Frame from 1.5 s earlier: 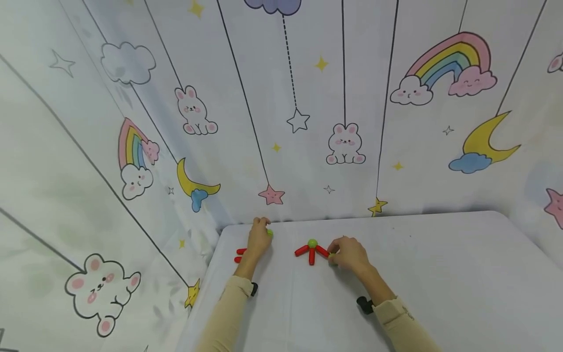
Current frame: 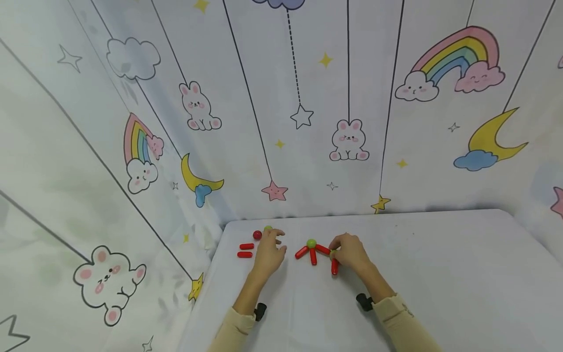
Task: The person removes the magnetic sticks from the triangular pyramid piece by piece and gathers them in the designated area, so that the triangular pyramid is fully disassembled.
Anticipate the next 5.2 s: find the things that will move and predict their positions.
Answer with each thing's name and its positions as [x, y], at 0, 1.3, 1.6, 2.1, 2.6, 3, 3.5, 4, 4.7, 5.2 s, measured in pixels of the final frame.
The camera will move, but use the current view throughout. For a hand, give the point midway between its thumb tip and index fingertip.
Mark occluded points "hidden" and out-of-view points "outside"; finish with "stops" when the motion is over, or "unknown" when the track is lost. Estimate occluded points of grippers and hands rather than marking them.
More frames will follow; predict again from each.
red magnetic stick: [334, 267] [326, 267] [321, 264] [321, 264] [321, 264] [321, 264] [304, 254] [290, 253] [262, 254] [247, 257]
left hand: [287, 242] [326, 266] [319, 261] [318, 260] [318, 258] [317, 257] [301, 248] [286, 246] [256, 248] [241, 251]

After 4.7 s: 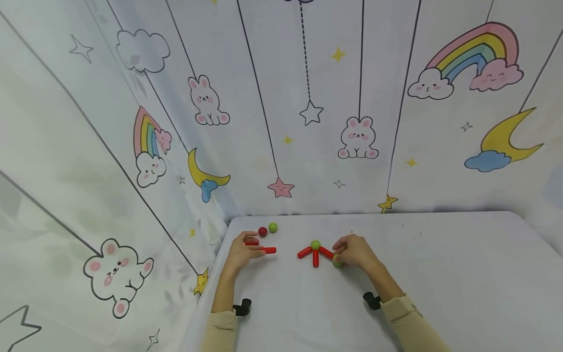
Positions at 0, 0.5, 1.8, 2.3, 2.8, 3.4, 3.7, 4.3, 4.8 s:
green magnetic ball: [338, 261] [338, 261] [338, 266] [337, 268] [334, 273] [329, 281] [329, 281] [316, 284] [306, 280]
green magnetic ball: [315, 245] [315, 245] [317, 247] [319, 248] [318, 250] [320, 254] [319, 254] [330, 260] [332, 269]
red magnetic stick: [268, 250] [252, 254] stops
red magnetic stick: [325, 253] [325, 253] [328, 256] [327, 258] [326, 261] [324, 266] [324, 267] [323, 273] [319, 275]
red magnetic stick: [304, 252] [304, 252] [306, 253] [306, 253] [306, 253] [308, 254] [307, 254] [322, 251] [331, 257]
left hand: [262, 245] [246, 247] [240, 249] [236, 246] [240, 241] [274, 246] [285, 249] [294, 255] [306, 266]
right hand: [336, 256] [337, 256] [338, 262] [337, 267] [334, 269] [327, 263] [324, 265] [327, 265] [329, 264]

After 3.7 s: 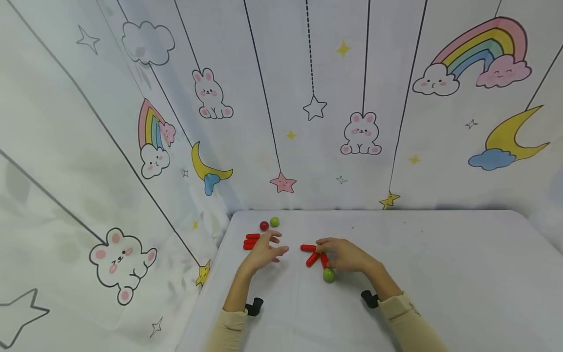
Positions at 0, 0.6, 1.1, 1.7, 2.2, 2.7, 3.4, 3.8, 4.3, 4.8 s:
green magnetic ball: [329, 275] [316, 278] [307, 274] [306, 269] [306, 268] [306, 268] [306, 266] [305, 265] stops
green magnetic ball: [319, 248] [331, 255] [332, 263] hidden hidden hidden hidden hidden hidden hidden
red magnetic stick: [312, 259] [317, 257] [320, 257] [323, 256] [323, 255] [321, 253] [320, 252] [320, 252] [321, 252] hidden
red magnetic stick: [308, 248] [323, 246] [331, 251] [332, 253] [332, 251] hidden hidden hidden hidden hidden
left hand: [286, 243] [295, 249] [306, 260] [310, 259] [311, 258] [310, 256] [311, 259] [309, 257] stops

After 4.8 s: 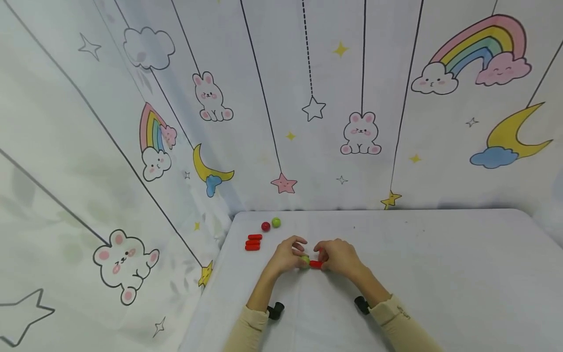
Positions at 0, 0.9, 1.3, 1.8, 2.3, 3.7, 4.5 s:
green magnetic ball: [304, 261] [305, 263] [298, 249] [292, 233] [289, 228] stops
left hand: [308, 254] [307, 253] [300, 242] [295, 227] [291, 222] [291, 220] [303, 243]

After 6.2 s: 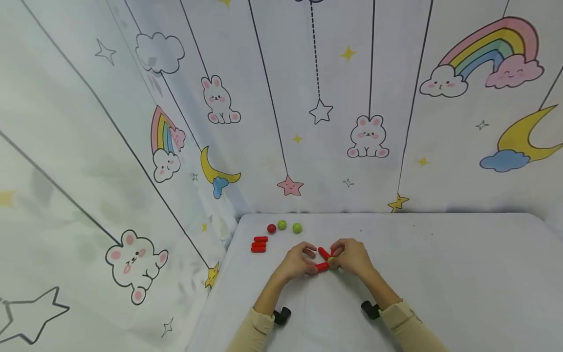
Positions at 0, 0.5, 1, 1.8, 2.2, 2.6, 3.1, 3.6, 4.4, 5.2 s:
red magnetic stick: [321, 267] [320, 265] [319, 263] [318, 264] [318, 264] [299, 260] [282, 256] [267, 254] [257, 254] [256, 253]
left hand: [319, 262] [317, 258] [314, 255] [311, 254] [310, 253] [292, 248] [274, 248] [259, 247] [247, 248] [244, 244]

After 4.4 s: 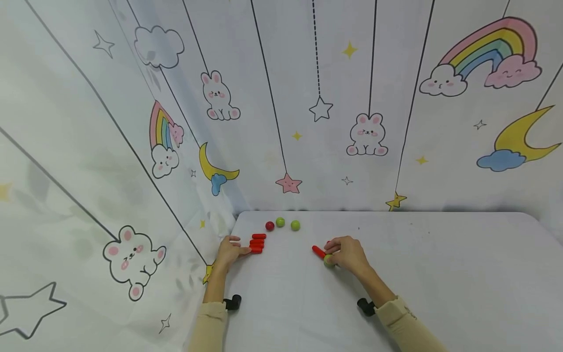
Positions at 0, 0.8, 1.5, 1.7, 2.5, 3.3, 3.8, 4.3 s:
red magnetic stick: [318, 252] [316, 255] [316, 257] [315, 258] [317, 258] [317, 259] [299, 256] [282, 253]
left hand: [246, 245] [242, 241] [285, 240] [300, 244] [313, 249] [311, 249] [295, 245] [275, 244]

